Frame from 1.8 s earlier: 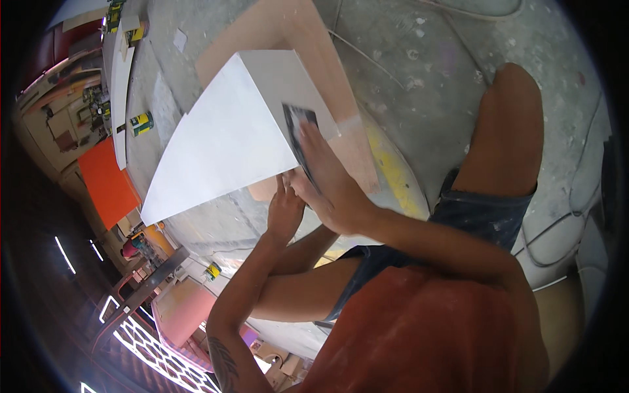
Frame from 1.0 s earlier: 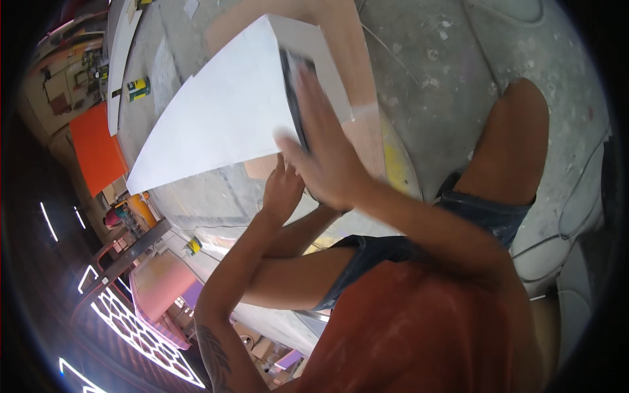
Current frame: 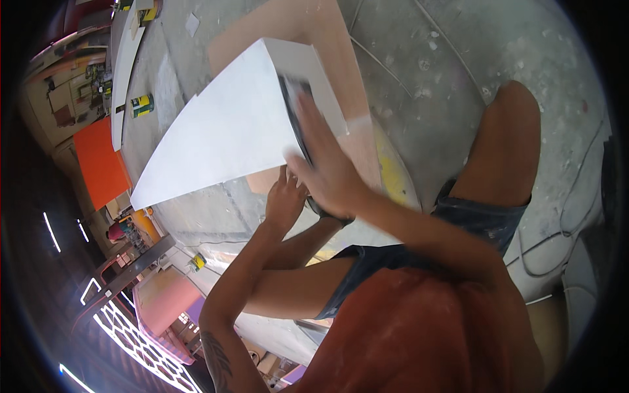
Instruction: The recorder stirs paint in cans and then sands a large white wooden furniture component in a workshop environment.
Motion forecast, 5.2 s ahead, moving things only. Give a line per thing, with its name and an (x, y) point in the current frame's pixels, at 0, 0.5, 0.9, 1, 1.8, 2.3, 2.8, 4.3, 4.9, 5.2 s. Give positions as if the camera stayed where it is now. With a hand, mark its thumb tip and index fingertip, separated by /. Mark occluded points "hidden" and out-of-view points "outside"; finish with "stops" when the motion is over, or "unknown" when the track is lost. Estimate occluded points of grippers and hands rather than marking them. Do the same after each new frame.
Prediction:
black sandpaper sanding block: (297, 116) (316, 132) (312, 131) (294, 57) (303, 48) (300, 97) (410, 130) (393, 155) (426, 141) (427, 139)
left hand: (305, 189)/(306, 176) (306, 188)/(311, 168) (305, 189)/(311, 170) (308, 183)/(311, 164) (309, 186)/(311, 167) (305, 189)/(309, 171) (333, 211)/(330, 215) (357, 182)/(354, 185) (328, 192)/(337, 157) (339, 186)/(346, 156)
right hand: (284, 144)/(301, 90) (299, 161)/(306, 107) (300, 157)/(310, 107) (293, 116)/(307, 75) (290, 85)/(307, 55) (293, 127)/(308, 89) (443, 129)/(427, 131) (404, 199)/(402, 156) (436, 157)/(417, 150) (436, 156)/(416, 148)

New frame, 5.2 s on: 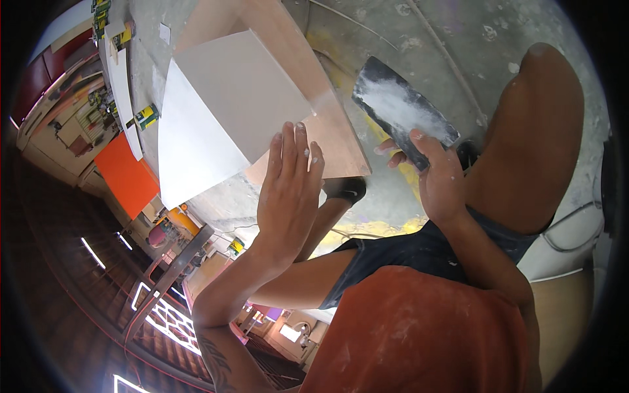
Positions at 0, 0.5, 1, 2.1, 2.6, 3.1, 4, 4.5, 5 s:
black sandpaper sanding block: (403, 110) (391, 109) (296, 122) (288, 119) (287, 121) (281, 123) (225, 161) (286, 122) (340, 111)
left hand: (314, 179)/(312, 146) (337, 202)/(330, 176) (333, 235)/(329, 223) (342, 223)/(337, 208) (339, 217)/(336, 213) (325, 205)/(324, 193) (275, 168)/(282, 158) (282, 176)/(289, 170) (262, 180)/(262, 172)
right hand: (416, 132)/(391, 124) (392, 145)/(377, 125) (312, 161)/(289, 120) (300, 161)/(276, 118) (298, 158)/(277, 120) (298, 169)/(265, 135) (283, 176)/(259, 137) (295, 164)/(282, 121) (338, 145)/(339, 102)

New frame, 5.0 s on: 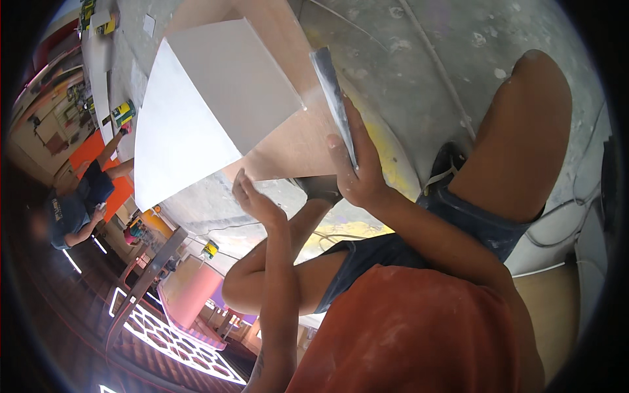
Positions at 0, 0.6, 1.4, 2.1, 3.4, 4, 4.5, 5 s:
black sandpaper sanding block: (335, 105) (268, 106) (275, 60) (283, 25) (256, 72) (276, 9) (289, 62) (242, 66)
left hand: (243, 178)/(243, 171) (301, 139)/(285, 129) (303, 132)/(293, 128) (308, 129)/(299, 124) (305, 132)/(296, 129) unknown
right hand: (331, 140)/(333, 96) (275, 152)/(281, 94) (274, 71)/(273, 55) (284, 71)/(282, 55) (258, 115)/(256, 86) (300, 40)/(289, 36) (300, 68)/(286, 63) (231, 98)/(239, 62)

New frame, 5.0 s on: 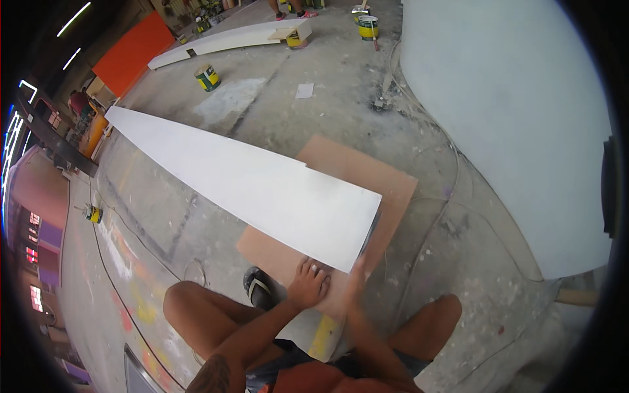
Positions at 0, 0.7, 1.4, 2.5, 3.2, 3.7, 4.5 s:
black sandpaper sanding block: (370, 236) (360, 256) (370, 224) (377, 220) (375, 232) (386, 207) (374, 212)
right hand: (357, 242)/(362, 227) (364, 253)/(352, 240) (358, 243)/(349, 234) (352, 246)/(359, 232) (354, 252)/(355, 240) (378, 226)/(366, 217) (352, 226)/(367, 217)

